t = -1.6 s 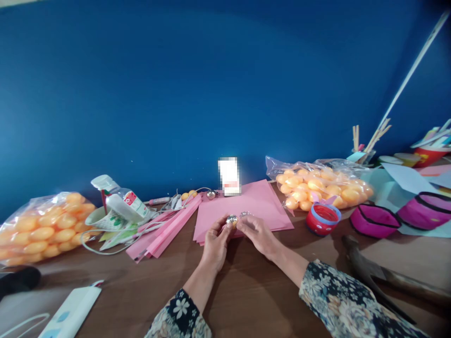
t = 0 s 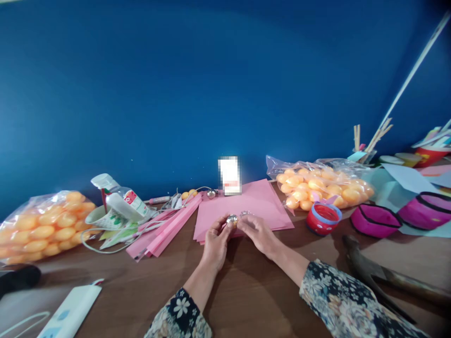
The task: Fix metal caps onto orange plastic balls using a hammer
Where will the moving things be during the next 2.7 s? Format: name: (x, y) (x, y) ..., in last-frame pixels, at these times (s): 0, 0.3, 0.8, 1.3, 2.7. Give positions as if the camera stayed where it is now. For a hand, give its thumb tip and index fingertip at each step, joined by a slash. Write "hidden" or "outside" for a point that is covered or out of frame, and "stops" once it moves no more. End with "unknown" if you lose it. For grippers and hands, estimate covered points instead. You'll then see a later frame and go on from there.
right hand: (239, 222)/(238, 227) (239, 222)/(238, 228) (238, 222)/(238, 228) (238, 222)/(238, 229) (239, 221)/(237, 217)

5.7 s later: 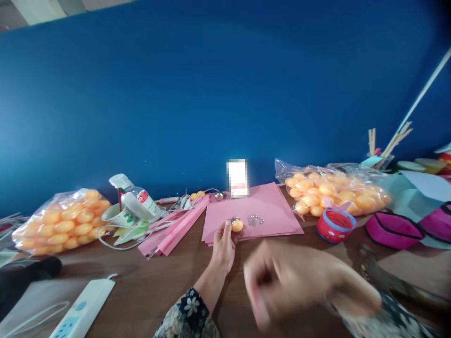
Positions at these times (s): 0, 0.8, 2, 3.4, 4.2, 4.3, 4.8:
left hand: (231, 221)/(236, 219) (236, 224)/(235, 215) (238, 224)/(237, 215) (234, 222)/(235, 216) (242, 227)/(237, 214) stops

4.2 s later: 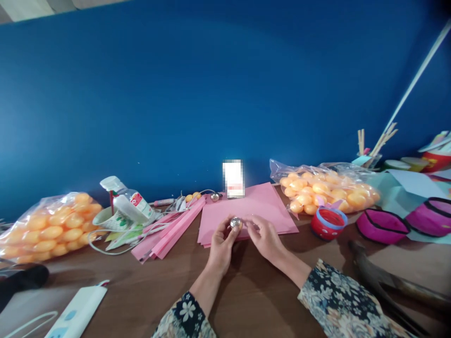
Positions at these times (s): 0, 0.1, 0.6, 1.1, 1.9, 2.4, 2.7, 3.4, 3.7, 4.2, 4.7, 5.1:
left hand: (237, 228)/(233, 214) (237, 228)/(233, 215) (239, 229)/(234, 217) (239, 228)/(236, 219) (240, 228)/(238, 219) (239, 228)/(235, 217) (238, 228)/(234, 217) (228, 223)/(229, 216) (234, 226)/(233, 217) (235, 227)/(235, 216) (238, 227)/(234, 215) (242, 231)/(237, 218)
right hand: (249, 223)/(242, 220) (247, 224)/(241, 219) (249, 224)/(241, 220) (250, 223)/(242, 221) (251, 223)/(243, 223) (250, 225)/(241, 223) (247, 228)/(239, 224) (244, 218)/(240, 221) (239, 225)/(241, 220) (243, 222)/(242, 219) stops

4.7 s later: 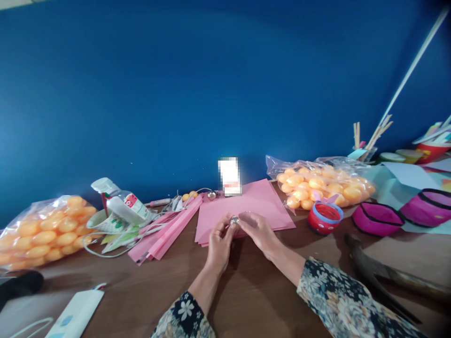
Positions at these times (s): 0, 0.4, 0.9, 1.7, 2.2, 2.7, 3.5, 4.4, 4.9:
left hand: (235, 224)/(231, 213) (238, 228)/(234, 215) (234, 225)/(233, 215) (234, 225)/(232, 214) (235, 225)/(234, 214) (236, 226)/(233, 214) (227, 222)/(227, 213) (224, 221)/(224, 211) (231, 224)/(228, 212)
right hand: (239, 219)/(238, 216) (242, 218)/(238, 217) (239, 221)/(236, 218) (242, 216)/(237, 219) (241, 217)/(236, 217) (240, 219)/(233, 218) (244, 217)/(238, 214) (256, 212)/(251, 210) (242, 216)/(240, 219)

